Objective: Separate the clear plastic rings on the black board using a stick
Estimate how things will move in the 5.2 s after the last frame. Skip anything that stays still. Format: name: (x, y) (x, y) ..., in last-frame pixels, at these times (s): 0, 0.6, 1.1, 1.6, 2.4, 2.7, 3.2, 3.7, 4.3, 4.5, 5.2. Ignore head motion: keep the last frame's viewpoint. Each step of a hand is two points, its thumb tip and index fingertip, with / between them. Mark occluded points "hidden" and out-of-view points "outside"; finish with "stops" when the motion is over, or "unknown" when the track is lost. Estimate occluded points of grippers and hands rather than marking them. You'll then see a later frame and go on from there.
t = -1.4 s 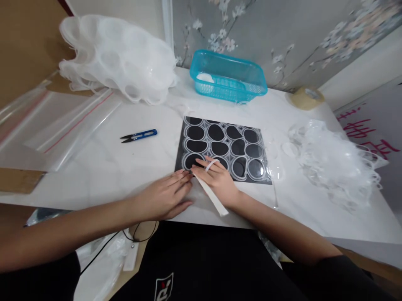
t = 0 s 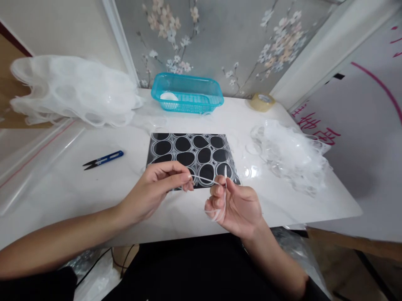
flat white stick: (225, 184) (235, 185) (216, 187) (209, 181) (207, 182) (207, 182) (208, 181) (210, 180) (210, 181) hidden hidden
single clear plastic ring: (203, 179) (201, 188) (203, 200) (207, 199) (206, 195) (203, 195) (202, 197) (201, 197) (203, 192) stops
bunch of clear plastic rings: (214, 213) (219, 217) (209, 230) (208, 228) (207, 225) (207, 224) (208, 221) (209, 216) (208, 213) (209, 212) (216, 209)
left hand: (192, 177)/(191, 184) (185, 183)/(183, 194) (198, 203)/(207, 186) (194, 196)/(194, 208) (194, 196)/(199, 210) (194, 195)/(202, 209) (195, 193)/(200, 205) (195, 192)/(201, 206) (195, 191)/(204, 201) (193, 188)/(201, 200) (195, 184)/(200, 196)
right hand: (223, 181)/(219, 187) (233, 185)/(229, 194) (218, 193)/(217, 203) (209, 188)/(215, 191) (221, 189)/(224, 186) (219, 187)/(222, 187) (219, 186)/(223, 184) (219, 184)/(222, 182) (218, 183)/(223, 179) (218, 184)/(225, 178) (229, 186)/(235, 178)

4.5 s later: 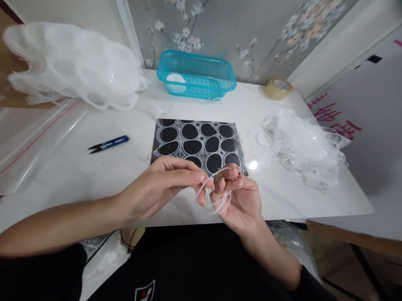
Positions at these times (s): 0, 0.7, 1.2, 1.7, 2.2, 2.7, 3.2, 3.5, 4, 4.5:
flat white stick: hidden hidden hidden hidden hidden hidden (234, 181) (227, 183) (222, 183) (230, 173)
single clear plastic ring: (213, 180) (216, 179) (220, 181) (221, 183) (225, 186) (217, 191) (217, 188) (212, 184) (209, 186) (213, 181)
bunch of clear plastic rings: (219, 201) (226, 199) (230, 198) (230, 197) (232, 200) (231, 205) (213, 212) (210, 215) (207, 214) (216, 209)
left hand: (204, 176)/(213, 189) (206, 172)/(212, 185) (206, 176)/(215, 188) (209, 180)/(216, 193) (213, 193)/(208, 203) (215, 185)/(217, 189) (213, 187)/(218, 200) (211, 179)/(211, 198) (211, 179)/(209, 196) (206, 179)/(205, 194)
right hand: (230, 173)/(238, 167) (242, 176)/(249, 168) (251, 175)/(259, 170) (251, 175)/(256, 169) (256, 179)/(261, 178) (253, 185)/(254, 184) (235, 187)/(236, 186) (226, 186)/(228, 187) (221, 185)/(221, 187) (233, 182)/(236, 180)

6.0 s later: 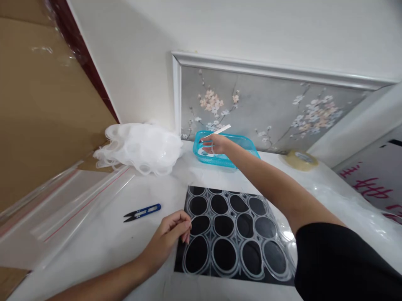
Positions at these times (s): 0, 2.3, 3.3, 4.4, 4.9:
flat white stick: (217, 132) (218, 223) stops
right hand: (202, 140)/(201, 140) (203, 154)/(200, 154) (206, 155)/(203, 157) (206, 154)/(203, 156) (151, 202)/(152, 186)

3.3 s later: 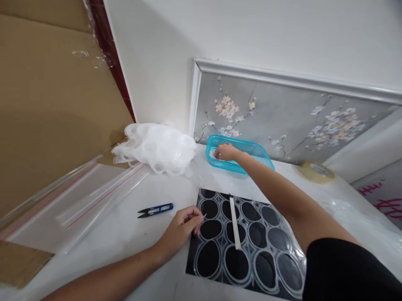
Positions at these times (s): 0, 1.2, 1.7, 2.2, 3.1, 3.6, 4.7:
blue-handled thread snips: (156, 210) (156, 210) (156, 210) (177, 199) outside outside hidden
single clear plastic ring: (203, 217) (203, 217) (207, 225) (208, 230) outside outside outside
left hand: (205, 217)/(201, 224) (206, 217)/(203, 225) (207, 228)/(205, 236) (203, 220)/(202, 235) outside outside outside
right hand: (218, 158)/(215, 160) (218, 157)/(215, 158) (166, 199)/(167, 184) (185, 213)/(187, 205) outside outside outside

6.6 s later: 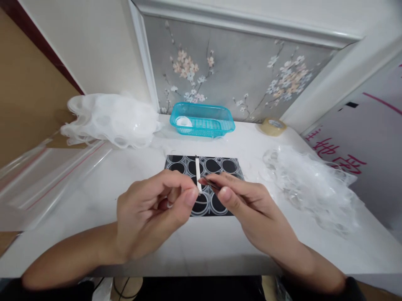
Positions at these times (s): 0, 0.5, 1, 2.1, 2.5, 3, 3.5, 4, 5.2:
blue-handled thread snips: (212, 185) (209, 189) (206, 191) (210, 187) (207, 190) stops
single clear plastic ring: (200, 198) (197, 194) (197, 195) (197, 190) (197, 195) stops
left hand: (193, 193)/(195, 200) (190, 191)/(193, 195) (190, 192)/(195, 196) (186, 191)/(191, 191) (186, 194)/(193, 193) (185, 194)/(192, 193) (187, 195)/(194, 195) (187, 196)/(195, 195) (188, 191)/(191, 194)
right hand: (217, 191)/(199, 176) (213, 197)/(196, 181) (211, 198)/(196, 182) (213, 196)/(198, 178) (210, 196)/(196, 180) stops

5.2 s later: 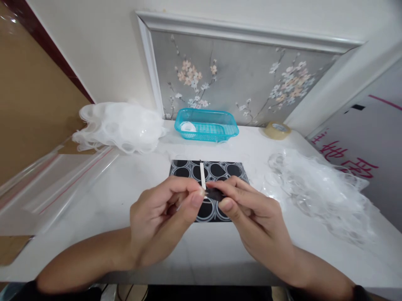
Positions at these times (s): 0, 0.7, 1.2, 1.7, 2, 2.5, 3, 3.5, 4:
blue-handled thread snips: (215, 194) (214, 195) (218, 193) (216, 195) (215, 196) (215, 195) (215, 196) (227, 188) (221, 191)
right hand: (219, 201)/(204, 185) (217, 203)/(203, 186) (222, 199)/(207, 182) (219, 202)/(204, 186) (219, 203)/(204, 186) (218, 203)/(204, 186) (218, 203)/(203, 189) (226, 194)/(211, 180) (223, 196)/(207, 182)

